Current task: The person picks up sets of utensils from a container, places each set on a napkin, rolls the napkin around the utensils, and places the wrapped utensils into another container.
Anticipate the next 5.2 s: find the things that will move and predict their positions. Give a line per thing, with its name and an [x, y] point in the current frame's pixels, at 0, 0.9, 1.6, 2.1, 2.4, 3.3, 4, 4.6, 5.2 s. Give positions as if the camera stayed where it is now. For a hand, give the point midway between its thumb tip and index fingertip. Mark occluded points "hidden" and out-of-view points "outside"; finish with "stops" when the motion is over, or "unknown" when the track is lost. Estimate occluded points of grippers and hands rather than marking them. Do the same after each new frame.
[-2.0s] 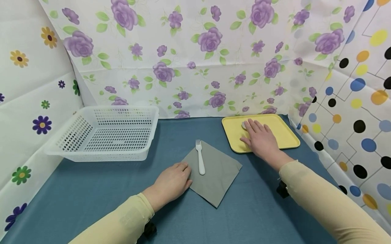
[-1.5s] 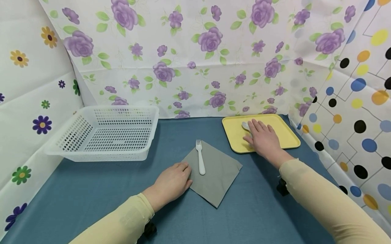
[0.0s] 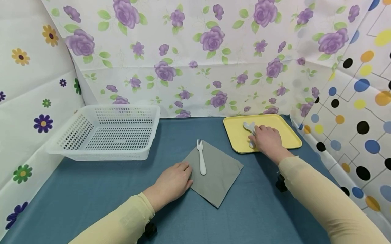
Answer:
right hand: [249, 132] [251, 138] [254, 138] [255, 139] [255, 139] [254, 139] [253, 139] [250, 137] [247, 137]

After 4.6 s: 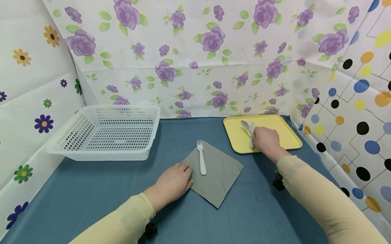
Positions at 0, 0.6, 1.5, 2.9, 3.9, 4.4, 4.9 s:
white plastic spoon: [251, 134] [249, 134] [245, 135] [234, 141] [219, 148] [214, 151] [211, 154]
right hand: [250, 137] [247, 137] [243, 138] [231, 143] [217, 150] [212, 153] [209, 156]

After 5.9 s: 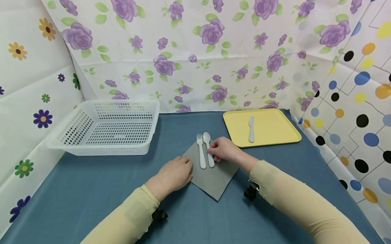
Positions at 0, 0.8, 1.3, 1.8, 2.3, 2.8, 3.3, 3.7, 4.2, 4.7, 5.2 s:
right hand: [207, 152] [207, 153] [208, 153] [209, 151] [212, 147] [214, 144] [215, 139] [219, 137] [225, 133] [231, 130] [236, 128]

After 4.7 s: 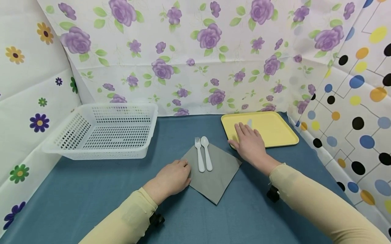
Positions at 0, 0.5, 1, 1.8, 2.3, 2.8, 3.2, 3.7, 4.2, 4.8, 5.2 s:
white plastic knife: [249, 123] [249, 123] [249, 123] [249, 123] [249, 123] [249, 123] [251, 128] [251, 129] [249, 132] stops
right hand: [230, 133] [234, 131] [239, 130] [244, 133] [244, 138] [245, 137] [248, 138] [251, 140] stops

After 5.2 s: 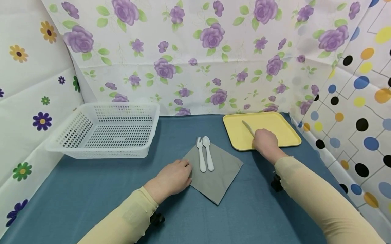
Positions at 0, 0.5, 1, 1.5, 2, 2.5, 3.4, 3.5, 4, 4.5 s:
white plastic knife: [252, 134] [249, 132] [246, 132] [242, 131] [236, 134] [229, 138] [221, 146] [221, 147] [218, 150] [216, 152]
right hand: [254, 142] [250, 139] [245, 135] [241, 134] [234, 138] [228, 142] [220, 148] [219, 149] [216, 151] [215, 153]

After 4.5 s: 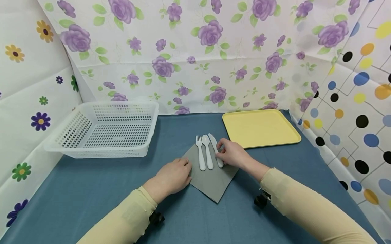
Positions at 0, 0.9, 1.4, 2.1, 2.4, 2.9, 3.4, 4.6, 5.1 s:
left hand: [189, 170] [189, 170] [189, 170] [190, 171] [194, 175] [199, 183] [200, 186] stops
right hand: [214, 151] [213, 153] [213, 153] [215, 165] [215, 173] [220, 184] [221, 185] [223, 183] [220, 181]

